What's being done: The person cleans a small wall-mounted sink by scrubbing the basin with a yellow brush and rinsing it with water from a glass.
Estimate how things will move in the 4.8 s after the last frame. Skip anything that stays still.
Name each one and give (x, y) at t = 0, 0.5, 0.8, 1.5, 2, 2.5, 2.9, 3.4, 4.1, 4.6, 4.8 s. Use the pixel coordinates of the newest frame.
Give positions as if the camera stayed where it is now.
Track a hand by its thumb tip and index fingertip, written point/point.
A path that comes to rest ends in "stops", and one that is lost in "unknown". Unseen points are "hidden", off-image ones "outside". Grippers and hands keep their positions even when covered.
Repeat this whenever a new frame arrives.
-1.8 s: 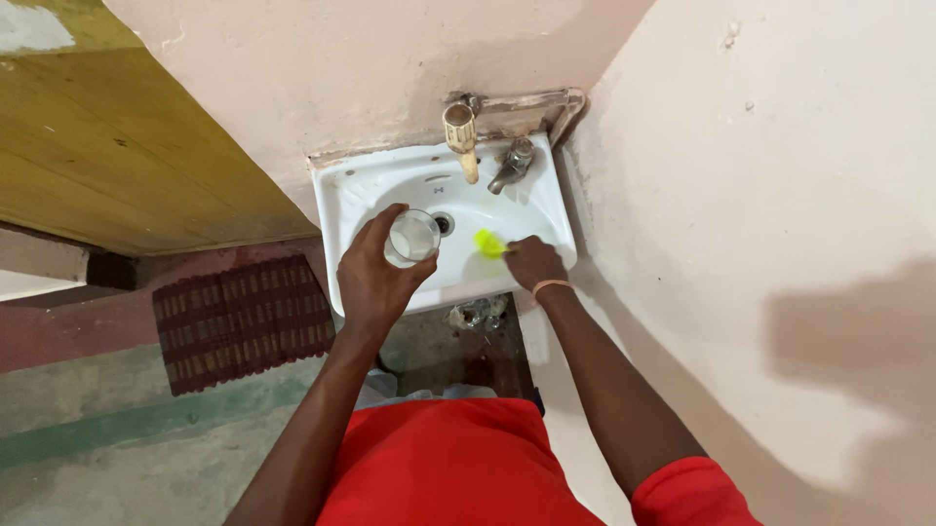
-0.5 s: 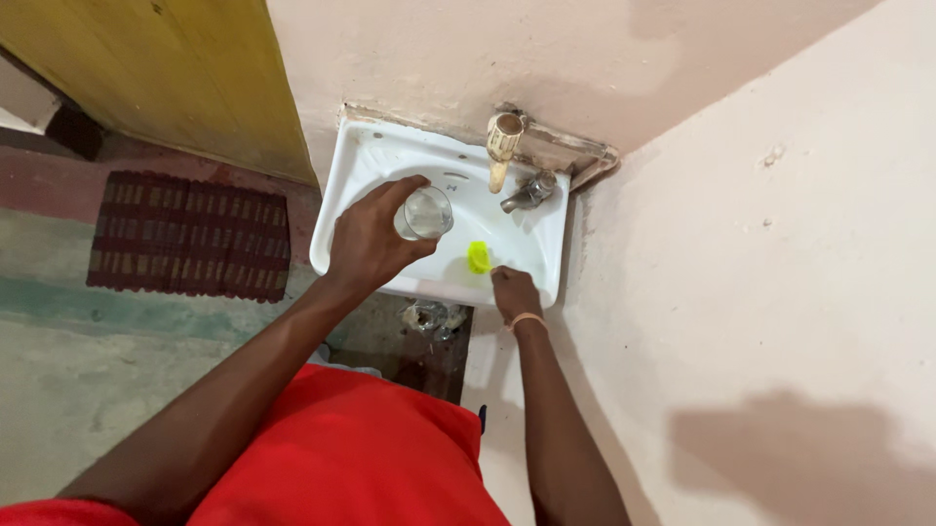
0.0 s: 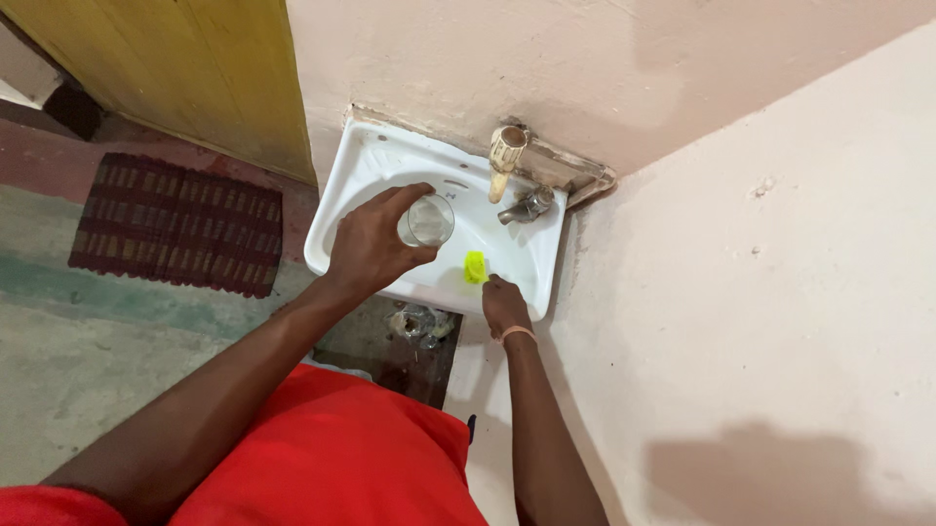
clear drinking glass: (427, 222) (424, 220) (421, 218) (425, 211) (420, 205) (416, 195) (408, 196) (400, 194) (394, 193) stops
yellow scrub brush: (480, 270) (467, 267) (452, 269) (426, 265) (442, 264) (427, 256) (389, 259) (391, 256) (385, 256) stops
left hand: (433, 256)/(429, 190) (430, 252)/(425, 187) (432, 249)/(423, 184) (438, 240)/(429, 179) (434, 233)/(431, 173) (429, 227)/(425, 164) (420, 225)/(418, 164) (412, 223)/(412, 164) (404, 223)/(407, 162) stops
right hand: (491, 287)/(488, 276) (481, 285)/(476, 273) (467, 289)/(463, 279) (436, 280)/(438, 273) (450, 282)/(451, 276) (433, 272)/(435, 265) (402, 265)/(402, 261) (410, 266)/(404, 264) (410, 263)/(408, 288) (413, 255)/(413, 281) (408, 252)/(413, 273)

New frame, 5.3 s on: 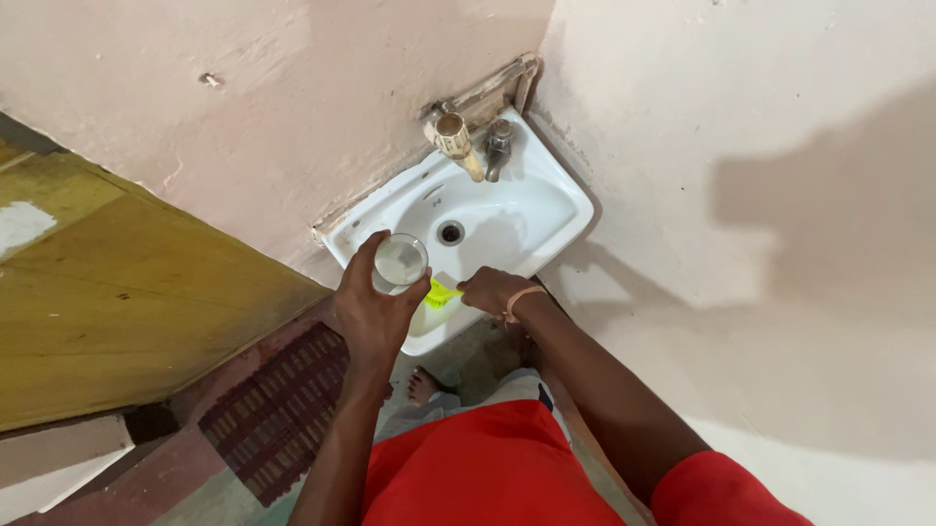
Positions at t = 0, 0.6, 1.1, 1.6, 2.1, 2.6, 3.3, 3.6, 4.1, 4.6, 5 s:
yellow scrub brush: (446, 294) (458, 296) (453, 277) (450, 275) (461, 267) (459, 290) (465, 292) (465, 287) (462, 285) (458, 290) (453, 266)
left hand: (428, 275)/(385, 233) (430, 273)/(387, 232) (431, 271)/(386, 228) (432, 277)/(389, 234) (432, 279)/(392, 236) (434, 279)/(391, 236) (435, 280)/(391, 239) (431, 279)/(386, 239) (419, 287)/(374, 246) (418, 286)/(370, 248) (425, 288)/(379, 249)
right hand: (470, 298)/(457, 288) (477, 293)/(489, 302) (477, 284)/(463, 274) (473, 286)/(461, 274) (484, 275)/(476, 264) (474, 295)/(461, 288) (481, 291)/(471, 292) (479, 285)/(469, 288) (481, 284)/(469, 288) (478, 290)/(471, 295) (464, 265)/(466, 269)

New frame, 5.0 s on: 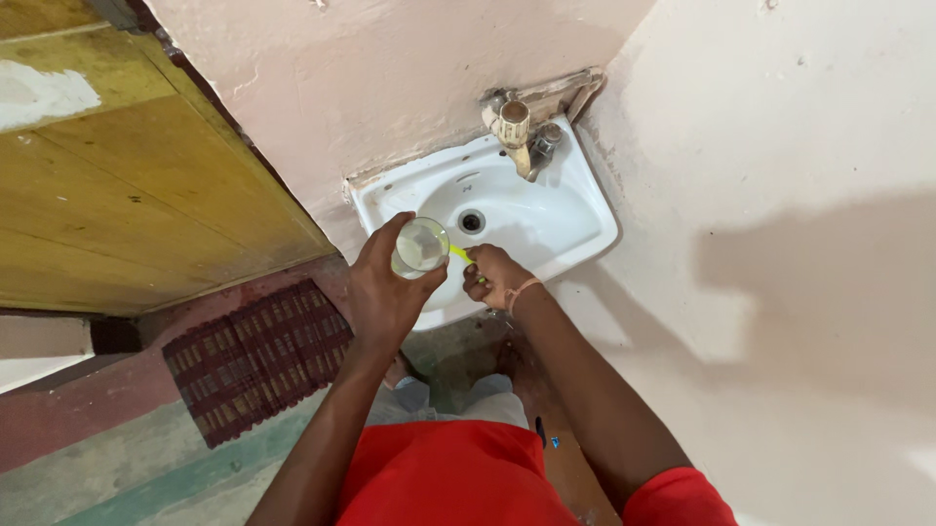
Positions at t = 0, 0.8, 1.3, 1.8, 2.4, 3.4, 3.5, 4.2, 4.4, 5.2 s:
clear drinking glass: (420, 247) (429, 247) (444, 240) (443, 239) (458, 238) (463, 234) (461, 235) (465, 230) (468, 230) (480, 225)
yellow scrub brush: (459, 253) (462, 261) (467, 276) (473, 262) (491, 254) (496, 257) (508, 244) (499, 245) (484, 261) (516, 233)
left hand: (444, 266)/(410, 215) (449, 267)/(418, 213) (468, 262)/(434, 208) (464, 259)/(432, 205) (482, 256)/(444, 207) (491, 248)/(446, 207) (489, 247)/(442, 209) (493, 240)/(447, 204) (496, 241)/(451, 203) (500, 247)/(466, 190)
right hand: (470, 255)/(471, 260) (470, 262)/(458, 265) (468, 283)/(463, 268) (490, 277)/(482, 262) (507, 268)/(499, 249) (526, 265)/(509, 252) (534, 252)/(520, 242) (517, 255)/(511, 248) (510, 266)/(498, 257) (534, 254)/(524, 242)

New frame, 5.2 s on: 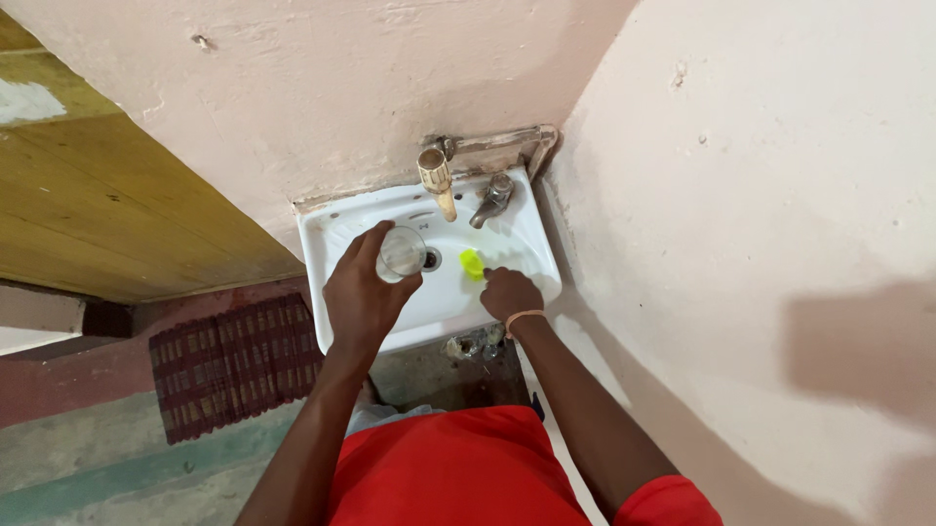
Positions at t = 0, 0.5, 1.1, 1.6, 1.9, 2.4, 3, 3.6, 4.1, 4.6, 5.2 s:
clear drinking glass: (401, 254) (403, 228) (386, 223) (372, 241) (373, 247) (379, 252) (378, 263) (376, 272) (377, 271) (370, 267) (367, 260)
yellow scrub brush: (475, 266) (465, 270) (468, 266) (457, 276) (423, 279) (508, 266) (509, 267) (503, 254) (506, 255) (507, 261) (507, 252)
left hand: (420, 277)/(389, 220) (412, 258)/(396, 196) (410, 246)/(375, 191) (400, 258)/(362, 210) (402, 261)/(360, 215) (405, 272)/(366, 224) (409, 281)/(368, 234) (408, 286)/(366, 243) (408, 287)/(369, 242) (399, 283)/(360, 239) (397, 277)/(358, 232)
right hand: (488, 289)/(484, 276) (482, 286)/(475, 276) (482, 285)/(478, 274) (477, 291)/(471, 281) (435, 299)/(432, 292) (520, 266)/(531, 266) (529, 275)/(526, 269) (521, 250)/(529, 253) (524, 248)/(535, 248) stops

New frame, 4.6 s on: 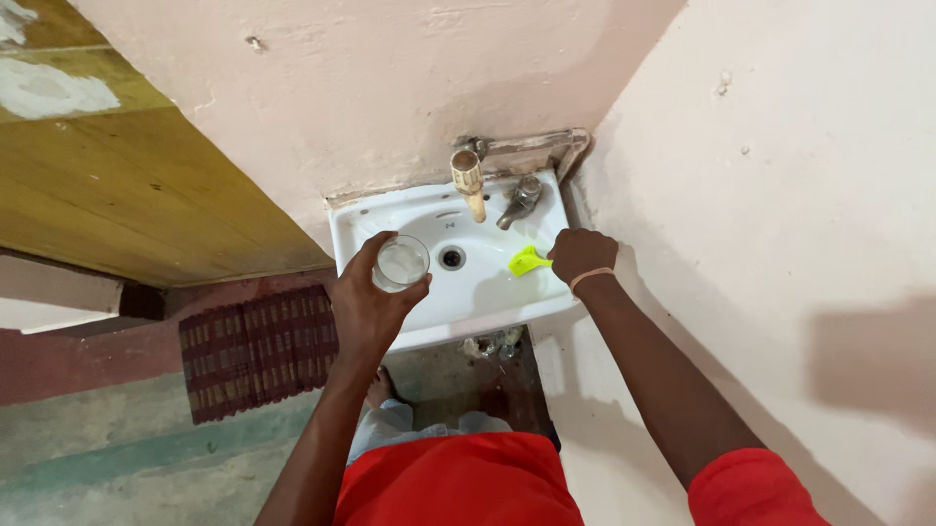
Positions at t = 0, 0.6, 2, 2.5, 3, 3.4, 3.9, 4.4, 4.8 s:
yellow scrub brush: (532, 262) (533, 253) (484, 288) (479, 288) (471, 293) (505, 280) (519, 279) (530, 283) (526, 286)
left hand: (428, 280)/(392, 236) (427, 275)/(390, 228) (431, 271)/(399, 223) (430, 271)/(399, 223) (430, 270)/(398, 221) (430, 271)/(398, 221) (428, 273)/(398, 222) (431, 271)/(406, 221) (430, 270)/(407, 220)
right hand: (551, 252)/(564, 253) (556, 248)/(569, 250) (509, 275)/(519, 274) (506, 275)/(513, 277) (497, 287)/(511, 296) (524, 268)/(531, 272) (538, 271)/(547, 274) (559, 273)/(568, 282) (561, 277)/(570, 282)

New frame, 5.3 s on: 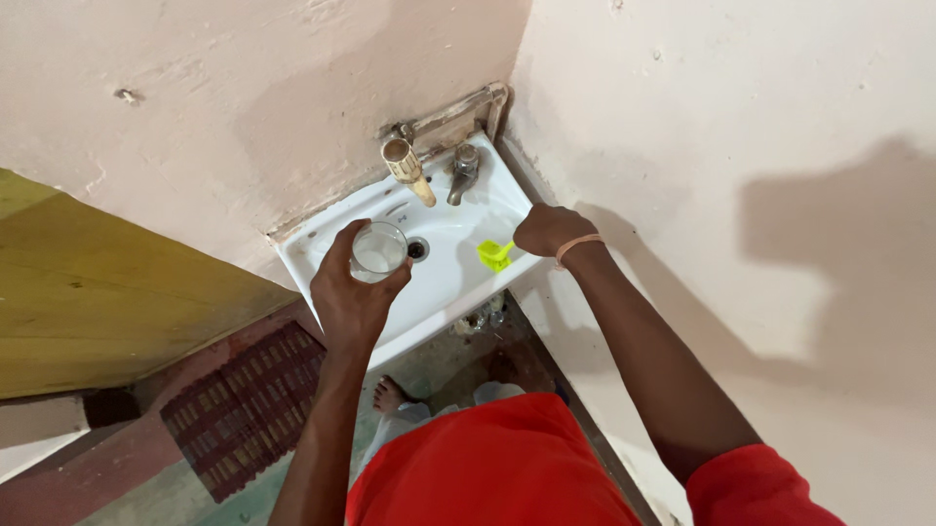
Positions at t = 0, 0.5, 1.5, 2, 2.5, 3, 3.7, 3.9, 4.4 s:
clear drinking glass: (377, 251) (383, 254) (374, 257) (370, 259) (367, 263) (359, 265) (346, 268) stops
yellow scrub brush: (499, 254) (479, 272) (429, 299) (458, 282) (434, 296) (401, 322) (391, 316) (388, 307) (396, 301)
left hand: (409, 265)/(366, 224) (413, 270)/(368, 226) (405, 269)/(361, 228) (401, 271)/(353, 230) (397, 276)/(352, 235) (387, 279)/(345, 236) (372, 285)/(337, 239) stops
right hand: (531, 235)/(541, 243) (495, 264)/(499, 261) (452, 296)/(451, 291) (481, 281)/(481, 274) (457, 293)/(456, 288) (425, 326)/(427, 315) (411, 320)/(413, 314) (398, 311)/(399, 320) (400, 305)/(399, 310)

